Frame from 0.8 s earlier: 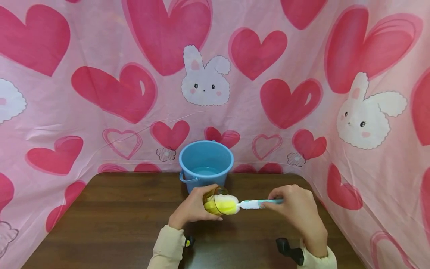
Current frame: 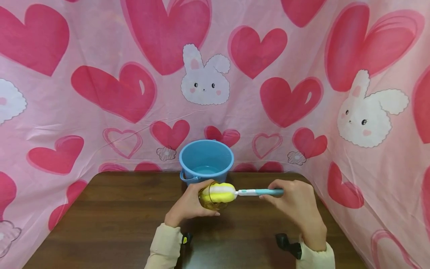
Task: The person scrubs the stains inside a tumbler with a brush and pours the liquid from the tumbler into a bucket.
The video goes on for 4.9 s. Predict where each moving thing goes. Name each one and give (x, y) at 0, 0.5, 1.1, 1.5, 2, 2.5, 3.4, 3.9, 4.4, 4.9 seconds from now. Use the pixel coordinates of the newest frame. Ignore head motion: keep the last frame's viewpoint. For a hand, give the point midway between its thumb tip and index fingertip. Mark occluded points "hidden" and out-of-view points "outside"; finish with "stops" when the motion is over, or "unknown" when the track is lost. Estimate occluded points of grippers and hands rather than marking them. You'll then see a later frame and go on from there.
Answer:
yellow sponge brush with teal handle: (242, 193) (242, 199) (238, 197) (244, 191) (241, 199) (246, 191) (248, 192) (248, 197) (250, 200) (250, 195)

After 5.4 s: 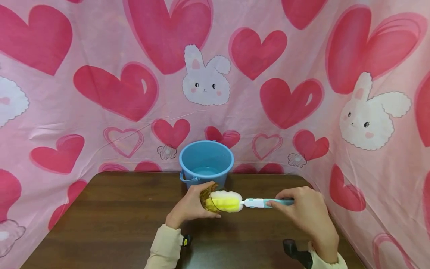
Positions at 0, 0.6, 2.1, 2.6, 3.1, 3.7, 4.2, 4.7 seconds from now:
yellow sponge brush with teal handle: (248, 203) (250, 197) (249, 201) (247, 201) (248, 200) (248, 197) (244, 203) (243, 195)
right hand: (273, 206) (275, 201) (273, 203) (271, 204) (271, 203) (271, 200) (268, 205) (265, 197)

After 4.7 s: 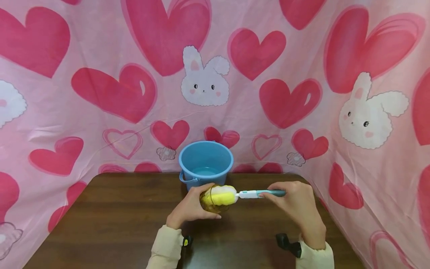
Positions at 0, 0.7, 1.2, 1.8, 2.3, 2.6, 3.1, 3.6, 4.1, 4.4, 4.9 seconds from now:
amber glass tumbler: (210, 200) (212, 201) (210, 199) (209, 199) (212, 201) (215, 203) (212, 201) (212, 200) (218, 205) (213, 200) (210, 199)
yellow sponge brush with teal handle: (243, 194) (242, 203) (245, 191) (244, 194) (239, 203) (243, 197) (241, 199) (239, 198) (240, 199) (239, 198) (244, 201)
right hand: (265, 196) (264, 205) (268, 194) (266, 197) (260, 204) (262, 199) (264, 200) (261, 201) (254, 201) (259, 200) (267, 201)

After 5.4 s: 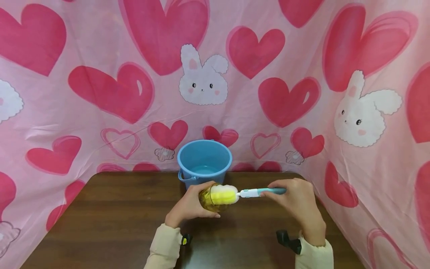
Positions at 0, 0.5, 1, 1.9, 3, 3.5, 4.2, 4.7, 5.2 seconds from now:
right hand: (265, 193) (268, 199) (267, 199) (263, 198) (263, 192) (263, 202) (269, 196) (263, 206) (268, 200)

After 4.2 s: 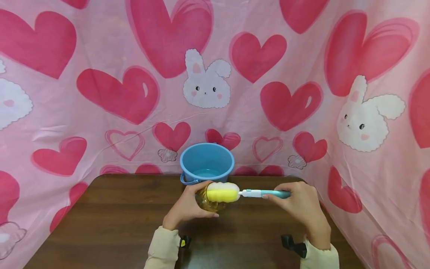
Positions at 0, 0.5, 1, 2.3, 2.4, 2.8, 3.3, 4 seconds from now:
yellow sponge brush with teal handle: (246, 193) (242, 202) (246, 198) (243, 194) (242, 193) (244, 194) (239, 199) (248, 196)
right hand: (270, 199) (264, 209) (269, 202) (266, 197) (266, 197) (266, 199) (261, 204) (272, 201)

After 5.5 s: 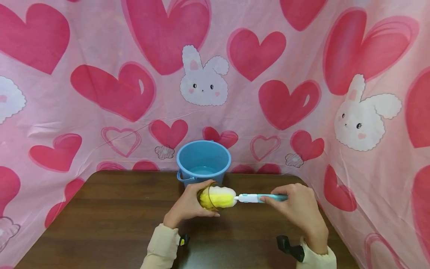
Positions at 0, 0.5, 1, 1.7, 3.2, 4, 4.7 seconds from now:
yellow sponge brush with teal handle: (243, 198) (241, 201) (241, 195) (241, 197) (240, 200) (241, 194) (234, 195)
left hand: (219, 201) (216, 200) (216, 199) (214, 199) (213, 200) (213, 195) (213, 194)
right hand: (267, 201) (264, 205) (265, 200) (264, 201) (262, 207) (263, 194) (253, 196)

